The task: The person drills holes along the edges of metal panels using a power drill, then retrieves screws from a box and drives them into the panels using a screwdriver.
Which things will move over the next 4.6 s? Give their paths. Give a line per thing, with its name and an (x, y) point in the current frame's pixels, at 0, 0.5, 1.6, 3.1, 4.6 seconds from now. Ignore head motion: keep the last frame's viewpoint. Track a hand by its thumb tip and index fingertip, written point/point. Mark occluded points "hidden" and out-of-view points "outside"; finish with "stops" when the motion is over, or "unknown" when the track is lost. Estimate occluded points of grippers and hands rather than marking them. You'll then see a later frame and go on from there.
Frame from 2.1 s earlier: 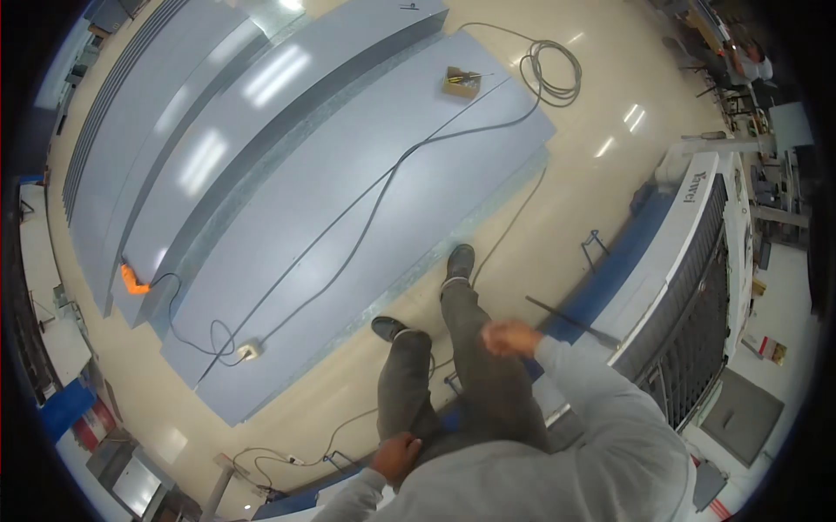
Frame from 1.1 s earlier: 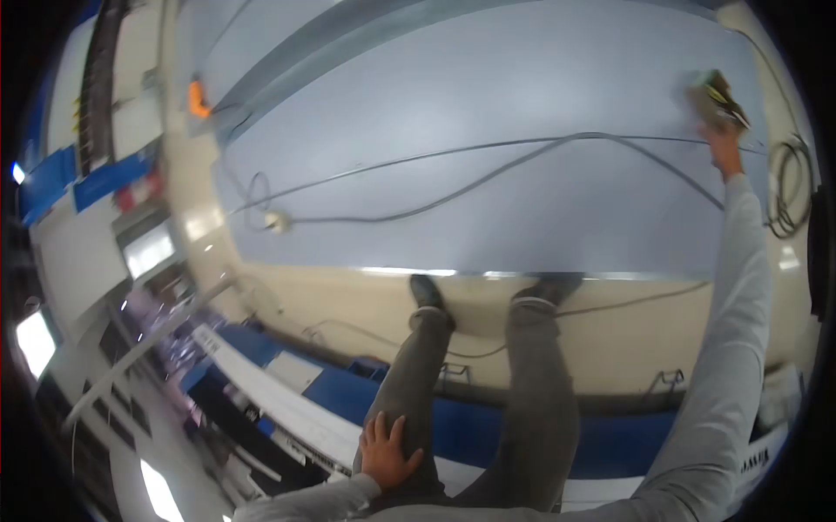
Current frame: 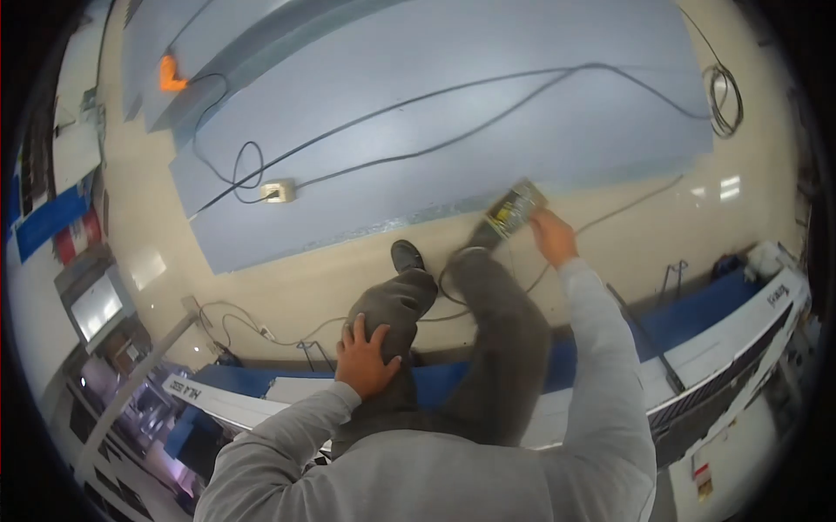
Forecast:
small cardboard box of screws: (515, 209) (491, 174) (486, 162) stops
black and yellow screwdriver: (509, 209) (501, 171) (516, 227) (479, 229) (502, 217)
left hand: (399, 360)/(389, 326) (383, 286)/(376, 254) (461, 188)/(465, 176) (466, 200)/(470, 196) (478, 152)/(482, 151)
right hand: (535, 223)/(536, 217) (504, 166)/(505, 162) (519, 220)/(529, 215) (499, 229)/(510, 215) (517, 218)/(527, 204)

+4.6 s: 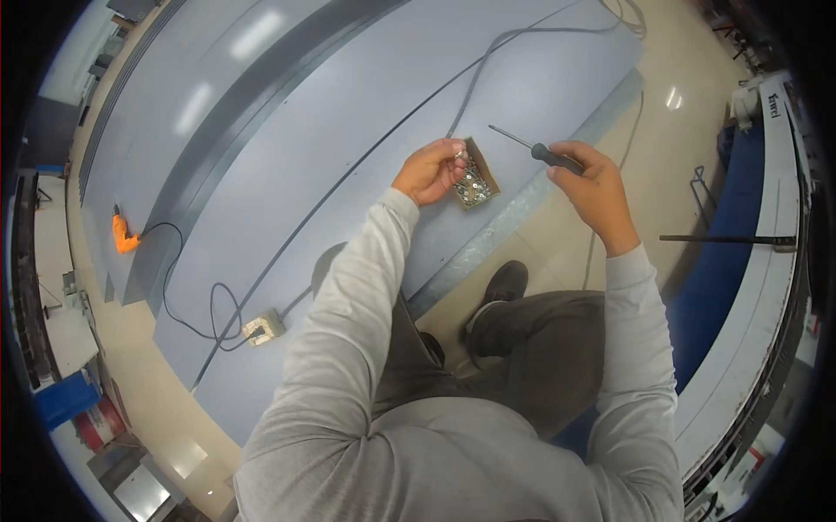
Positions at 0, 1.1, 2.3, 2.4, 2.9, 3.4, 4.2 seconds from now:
black and yellow screwdriver: (541, 153) (485, 175) (557, 214) (536, 214) (475, 221) (471, 221) (458, 274)
small silver screw: (462, 155) (413, 165) (428, 200) (433, 200) (417, 190) (424, 191) (452, 261)
left hand: (459, 146)/(464, 143) (403, 159)/(408, 163) (422, 195)/(425, 198) (426, 196)/(429, 198) (407, 187)/(413, 189) (416, 188)/(420, 194) (458, 266)/(463, 263)
right hand: (553, 170)/(552, 150) (507, 191)/(502, 167) (566, 234)/(564, 215) (555, 236)/(548, 210) (491, 241)/(487, 219) (490, 240)/(493, 215) (475, 290)/(464, 274)

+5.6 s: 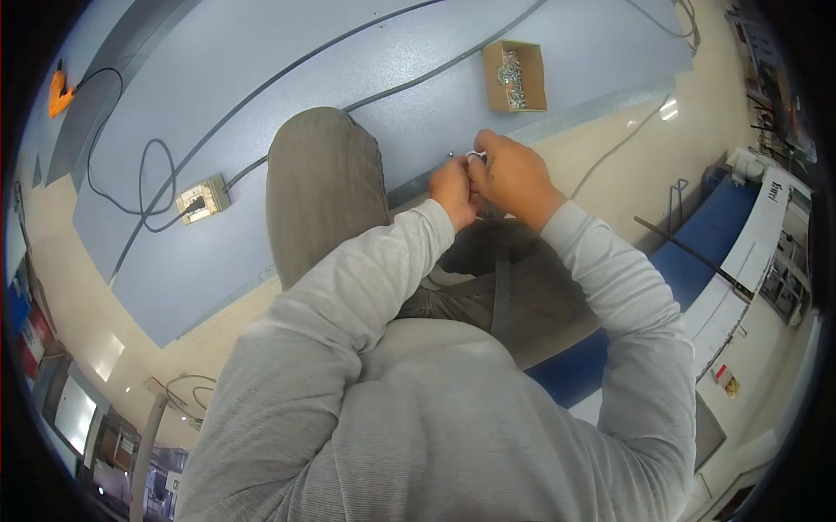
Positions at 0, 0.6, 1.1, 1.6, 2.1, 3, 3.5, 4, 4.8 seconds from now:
black and yellow screwdriver: (481, 157) (481, 164) (478, 164) (484, 175) hidden hidden (473, 175) (475, 180) (477, 171)
left hand: (462, 157)/(473, 161) (469, 156)/(476, 159) (467, 155)/(472, 160) (454, 155)/(467, 157) (471, 156)/(471, 156) (468, 159)/(476, 159) (461, 153)/(466, 162) (465, 154)/(470, 160) (423, 69)/(429, 73)
right hand: (473, 166)/(482, 151) (480, 187)/(483, 165) (481, 194)/(483, 176) (486, 192)/(492, 178) (478, 189)/(486, 174) (480, 198)/(486, 181) (487, 197)/(481, 175) (483, 198)/(487, 182) (486, 191)/(489, 174)

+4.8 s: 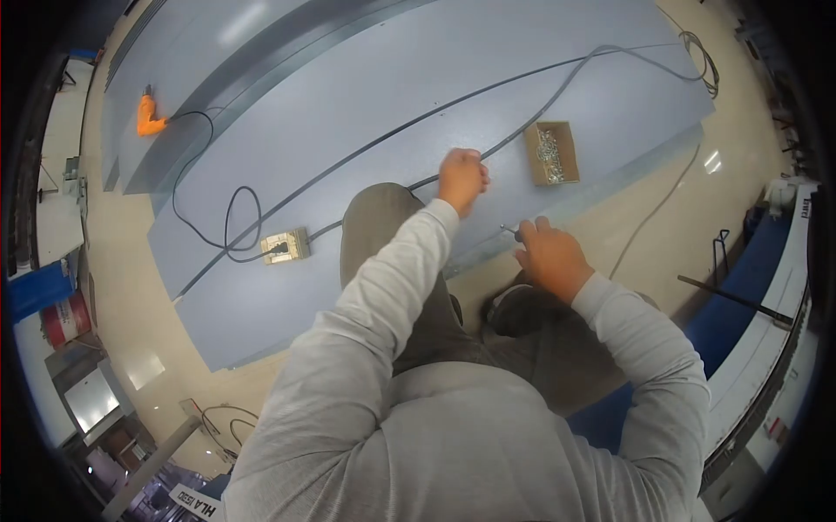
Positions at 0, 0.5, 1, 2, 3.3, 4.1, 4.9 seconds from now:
black and yellow screwdriver: (520, 235) (519, 234) (532, 156) (495, 110) (456, 112) (431, 95) (435, 100)
small silver screw: hidden hidden (468, 128) (449, 100) (444, 116) (438, 107) (435, 114)
left hand: (476, 152)/(481, 156) (468, 144)/(472, 143) (463, 127)/(466, 126) (440, 94)/(447, 96) (445, 119)/(450, 115) (442, 105)/(446, 106) (443, 101)/(447, 106)
right hand: (528, 251)/(530, 237) (530, 251)/(531, 240) (539, 168)/(548, 157) (511, 123)/(512, 111) (472, 126)/(463, 112) (435, 86)/(443, 80) (439, 91)/(446, 80)

